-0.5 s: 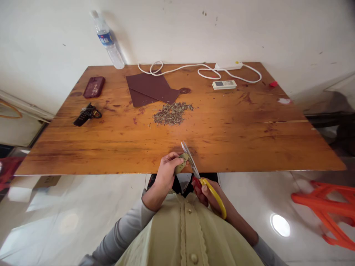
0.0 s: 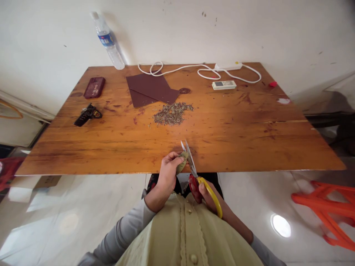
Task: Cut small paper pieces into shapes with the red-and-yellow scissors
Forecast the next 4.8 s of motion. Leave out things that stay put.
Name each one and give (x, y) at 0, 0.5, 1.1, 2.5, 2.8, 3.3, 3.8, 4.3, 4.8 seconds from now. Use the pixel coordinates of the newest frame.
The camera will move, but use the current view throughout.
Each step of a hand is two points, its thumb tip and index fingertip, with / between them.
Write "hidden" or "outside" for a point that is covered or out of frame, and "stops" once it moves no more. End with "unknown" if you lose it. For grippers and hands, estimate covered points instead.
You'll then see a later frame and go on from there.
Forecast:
red-and-yellow scissors: (196, 177) (196, 176) (197, 177) (200, 177) (200, 177) (202, 178) (203, 179) stops
right hand: (200, 183)/(191, 187) (200, 182)/(190, 186) (200, 183)/(193, 187) (202, 184)/(196, 186) (202, 183)/(197, 188) (204, 185)/(198, 186) (205, 185)/(199, 184) (207, 186)/(201, 189) (203, 186)/(201, 187)

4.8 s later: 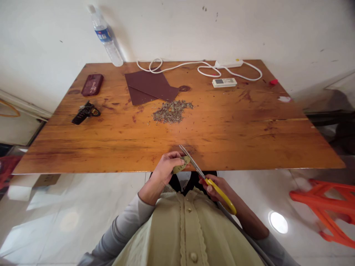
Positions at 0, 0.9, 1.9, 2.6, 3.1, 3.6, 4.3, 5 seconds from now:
red-and-yellow scissors: (204, 178) (205, 178) (206, 177) (202, 177) (200, 176) (199, 175) stops
left hand: (185, 163)/(179, 164) (185, 163)/(181, 162) (186, 163)/(181, 163) (185, 160)/(180, 161) (184, 159)/(179, 158) (184, 157)/(178, 159) stops
right hand: (203, 184)/(200, 186) (204, 185)/(202, 187) (205, 186)/(201, 185) (209, 183)/(196, 185) (205, 182)/(197, 188) (201, 182)/(193, 183) (203, 180)/(193, 186) (199, 181)/(192, 188)

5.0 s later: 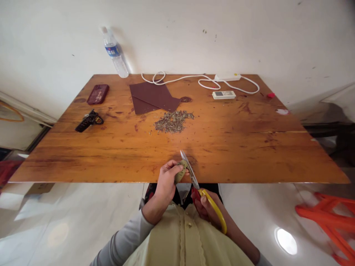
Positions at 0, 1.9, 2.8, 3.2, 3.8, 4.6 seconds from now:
red-and-yellow scissors: (198, 188) (204, 191) (208, 184) (219, 181) (224, 181) (214, 176)
small olive-green printed paper piece: (181, 171) (182, 175) (180, 165) (194, 167) (189, 163) (182, 159)
left hand: (186, 165)/(179, 168) (186, 174)/(181, 173) (182, 161)/(180, 166) (188, 163)/(192, 168) (183, 133)/(187, 136) (178, 152)/(181, 156)
right hand: (201, 194)/(193, 200) (207, 198)/(201, 201) (218, 188)/(200, 194) (224, 184)/(205, 188) (229, 185)/(213, 189) (215, 181)/(203, 189)

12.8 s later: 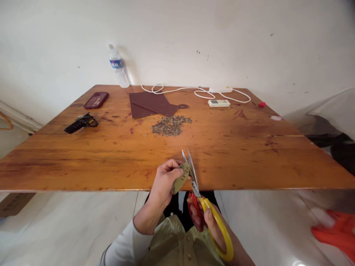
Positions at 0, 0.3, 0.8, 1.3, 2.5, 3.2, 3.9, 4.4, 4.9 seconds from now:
left hand: (186, 170)/(178, 175) (186, 171)/(177, 176) (184, 172)/(175, 174) (184, 172)/(175, 174) (183, 176)/(175, 175) (183, 177)/(174, 177) (183, 175)/(175, 175) (184, 172)/(175, 174) (184, 170)/(175, 173)
right hand: (205, 208)/(188, 205) (204, 207)/(189, 206) (206, 207)/(187, 208) (203, 205)/(187, 209) (206, 209)/(192, 207) (202, 203)/(196, 208) (205, 210)/(193, 208) (205, 209)/(188, 204) (204, 208)/(190, 210)

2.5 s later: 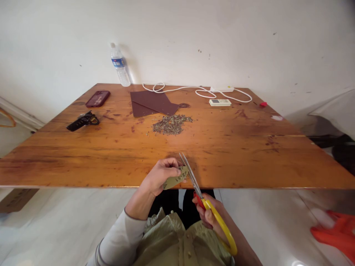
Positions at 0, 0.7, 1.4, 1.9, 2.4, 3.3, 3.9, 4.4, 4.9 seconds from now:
right hand: (206, 207)/(192, 205) (202, 201)/(196, 206) (205, 207)/(193, 206) (205, 206)/(188, 202) (204, 205)/(190, 207) (201, 204)/(188, 206) (203, 205)/(190, 207) (205, 206)/(190, 207) (207, 206)/(192, 207)

